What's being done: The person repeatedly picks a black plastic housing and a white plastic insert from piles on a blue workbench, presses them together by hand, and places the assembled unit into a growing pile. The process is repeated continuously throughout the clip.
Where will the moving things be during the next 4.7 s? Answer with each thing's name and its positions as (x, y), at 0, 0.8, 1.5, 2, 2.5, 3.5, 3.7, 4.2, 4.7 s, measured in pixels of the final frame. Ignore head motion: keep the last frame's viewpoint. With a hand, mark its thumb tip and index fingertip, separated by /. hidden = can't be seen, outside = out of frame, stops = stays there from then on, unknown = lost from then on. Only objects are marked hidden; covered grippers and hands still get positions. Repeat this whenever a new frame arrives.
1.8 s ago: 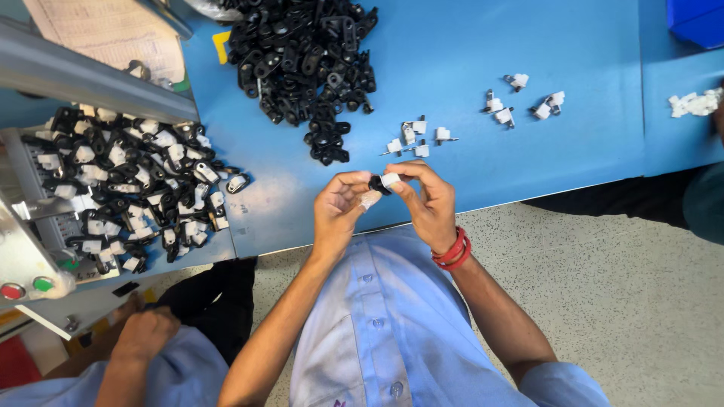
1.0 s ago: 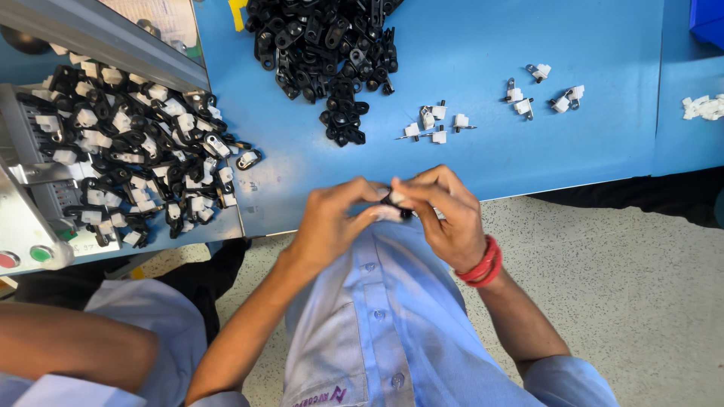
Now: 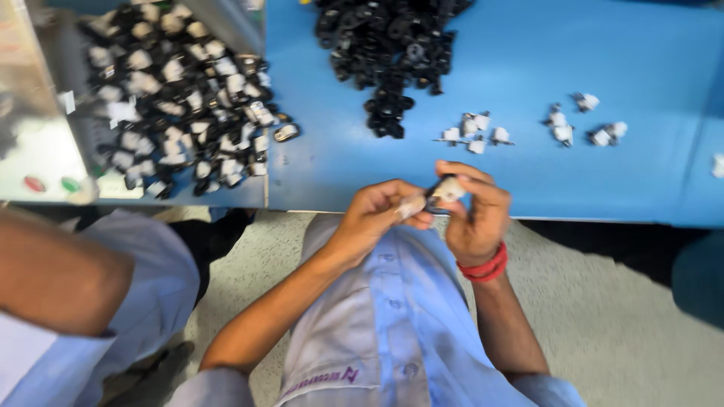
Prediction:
black plastic housing: (436, 197) (409, 212) (417, 194) (425, 191) (390, 176) hidden hidden (405, 180) (405, 180)
white plastic insert: (449, 190) (411, 222) (420, 214) (427, 208) (392, 185) hidden hidden hidden hidden
black plastic housing: hidden hidden hidden hidden hidden (413, 188) (415, 190) (399, 224) (418, 222)
white plastic insert: (451, 136) (451, 136) (451, 136) (451, 136) (451, 136) (430, 172) (438, 187) (420, 212) (431, 212)
left hand: (416, 202)/(427, 200) (395, 192)/(397, 192) (406, 211)/(416, 183) (403, 197)/(415, 183) (377, 125)/(364, 101) (404, 201)/(410, 162) (401, 198)/(404, 166) (388, 202)/(404, 211) (411, 209)/(412, 199)
right hand: (445, 193)/(465, 179) (401, 237)/(411, 207) (402, 234)/(425, 200) (409, 228)/(435, 193) (398, 199)/(404, 175) (427, 178)/(433, 160) (435, 193)/(445, 180) (424, 213)/(419, 203) (435, 213)/(431, 197)

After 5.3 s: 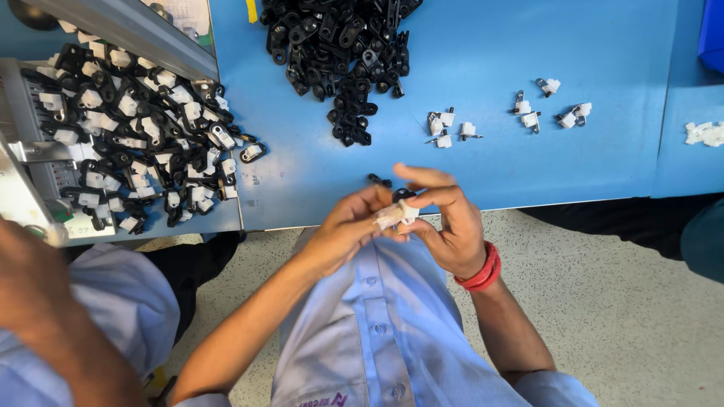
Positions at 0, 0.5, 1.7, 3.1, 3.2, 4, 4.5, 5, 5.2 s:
black plastic housing: (403, 201) (404, 193) (405, 201) (409, 171) stops
white plastic insert: (407, 213) (420, 195) (415, 218) (405, 178) stops
black plastic housing: hidden hidden hidden (363, 134) (374, 144) (407, 200) (398, 244) (428, 230) (426, 242)
white plastic insert: (443, 141) (443, 141) (443, 141) (443, 141) (443, 138) (429, 187) (402, 233) (445, 248) (450, 242)
left hand: (393, 214)/(400, 207) (393, 198)/(399, 192) (399, 198)/(400, 195) (375, 150)/(375, 138) (373, 154)/(378, 141) (394, 203)/(398, 178) (389, 236)/(383, 222) (413, 247)/(415, 221) (420, 235)/(421, 234)
right hand: (402, 222)/(416, 201) (408, 197)/(422, 178) (399, 242)/(418, 205) (438, 148)/(460, 138) (433, 147)/(452, 143) (426, 191)/(426, 175) (413, 228)/(400, 220) (430, 258)/(443, 228) (436, 251)/(458, 232)

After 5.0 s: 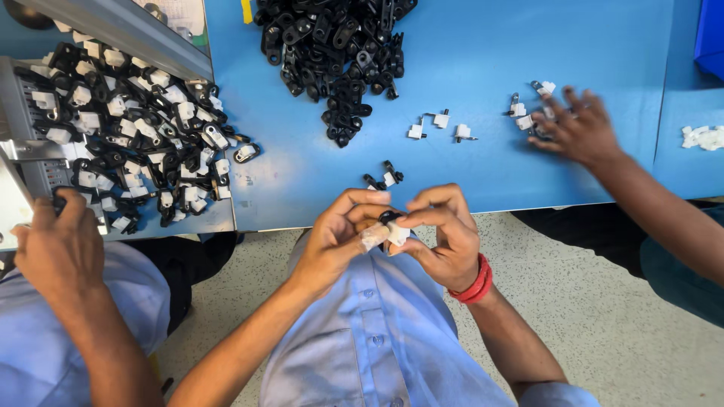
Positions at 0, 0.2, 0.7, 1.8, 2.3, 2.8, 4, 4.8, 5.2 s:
black plastic housing: (390, 219) (389, 232) (364, 181) (384, 194) (403, 188) (380, 163) hidden hidden hidden
white plastic insert: (398, 234) (408, 227) (370, 169) (388, 201) (407, 200) (389, 166) hidden hidden hidden
black plastic housing: hidden hidden hidden hidden hidden hidden (351, 166) (336, 218) (351, 179)
white plastic insert: (415, 131) (415, 131) (415, 131) (415, 131) (415, 131) (415, 131) (401, 154) (347, 206) (361, 181)
left hand: (375, 237)/(378, 211) (385, 226)/(386, 225) (354, 179)/(361, 175) (375, 187)/(381, 182) (390, 201)/(399, 183) (367, 184)/(374, 165) (344, 170)/(351, 145) (331, 192)/(364, 210) (358, 204)/(348, 186)
right hand: (391, 248)/(404, 217) (396, 240)/(417, 220) (374, 181)/(384, 167) (377, 229)/(393, 196) (395, 229)/(414, 190) (390, 186)/(393, 158) (400, 158)/(396, 146) (361, 212)/(366, 210) (368, 191)/(373, 175)

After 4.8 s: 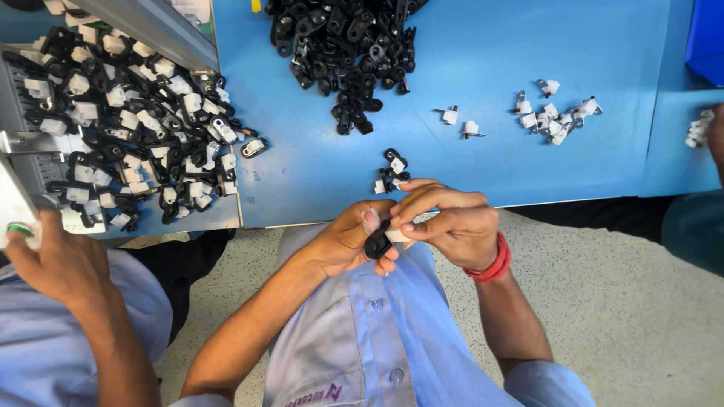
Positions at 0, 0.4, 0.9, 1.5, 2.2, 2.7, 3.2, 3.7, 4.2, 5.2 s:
black plastic housing: (378, 240) (401, 202) (415, 200) (406, 199) (396, 194) (408, 177) (435, 141) (407, 160) stops
white plastic insert: (398, 233) (410, 205) (423, 212) (430, 213) (403, 215) (410, 200) (429, 148) (397, 161) stops
black plastic housing: hidden hidden hidden hidden hidden hidden hidden (357, 141) (385, 170) (386, 190)
white plastic insert: (450, 116) (450, 116) (450, 116) (450, 116) (450, 116) (450, 116) (450, 116) (439, 115) (402, 172) (396, 194)
left hand: (369, 213)/(398, 228) (397, 225)/(390, 208) (394, 218)/(398, 214) (381, 212)/(390, 206) (356, 205)/(377, 189) (379, 204)/(387, 184) (349, 176)/(353, 154) (361, 147)/(356, 134) (382, 181)/(381, 153) (374, 212)/(377, 195)
right hand: (405, 235)/(411, 233) (408, 213)/(416, 198) (408, 228)/(437, 206) (409, 217)/(435, 208) (398, 230)/(406, 207) (392, 221)/(418, 191) (428, 167)/(427, 152) (431, 120)/(435, 104) (400, 181)/(403, 154) (394, 203)/(400, 174)

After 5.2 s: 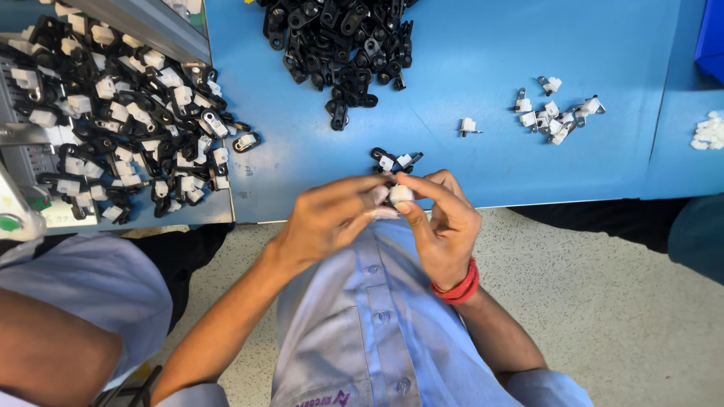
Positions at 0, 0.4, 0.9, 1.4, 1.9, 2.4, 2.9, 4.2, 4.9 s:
black plastic housing: (390, 190) (398, 200) (400, 199) (403, 196) (402, 201) (390, 183) (406, 148) hidden hidden
black plastic housing: hidden hidden hidden hidden hidden hidden hidden (361, 161) (364, 196)
white plastic insert: (468, 125) (468, 125) (468, 125) (468, 125) (468, 125) (468, 125) (468, 125) (413, 158) (373, 200)
left hand: (378, 212)/(381, 196) (392, 206)/(394, 206) (385, 201)/(389, 196) (390, 195)/(396, 188) (372, 204)/(393, 182) (371, 192)/(385, 172) (347, 140)/(332, 102) (353, 159)/(355, 142) (356, 186)/(371, 180)
right hand: (398, 203)/(405, 175) (391, 215)/(419, 200) (394, 211)/(412, 204) (398, 231)/(425, 202) (386, 241)/(412, 208) (387, 212)/(401, 180) (409, 149)/(402, 141) (401, 161)/(416, 150) (388, 193)/(380, 176)

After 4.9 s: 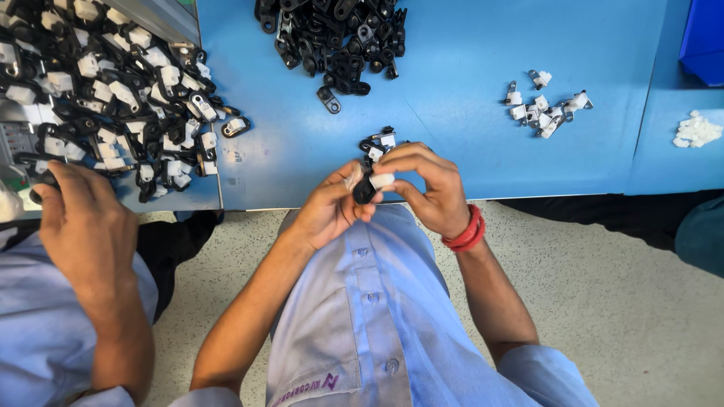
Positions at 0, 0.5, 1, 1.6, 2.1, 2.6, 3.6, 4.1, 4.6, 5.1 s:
black plastic housing: (364, 188) (371, 167) (392, 185) (401, 175) (388, 181) (385, 180) (370, 169) (370, 160) hidden hidden
white plastic insert: (381, 180) (373, 169) (399, 188) (420, 184) (408, 191) (390, 199) (382, 166) (381, 169) (369, 160) (369, 160)
bunch of white plastic inserts: (545, 106) (545, 106) (545, 106) (545, 106) (545, 106) (545, 106) (545, 106) (545, 106) (558, 102) (450, 121)
left hand: (357, 178)/(372, 172) (360, 185)/(359, 178) (380, 192)/(381, 193) (386, 193)/(390, 186) (373, 191)/(376, 177) (369, 161)/(379, 170) (355, 174)/(359, 156) (367, 178)/(364, 161) (350, 171)/(337, 143) (343, 119)/(317, 104)
right hand: (389, 183)/(382, 167) (384, 172)/(380, 151) (393, 199)/(409, 177) (403, 190)/(427, 168) (391, 190)/(417, 179) (374, 210)/(395, 181) (389, 182)/(377, 146) (495, 149)/(514, 127) (566, 91)/(586, 70) (429, 109)/(438, 88)

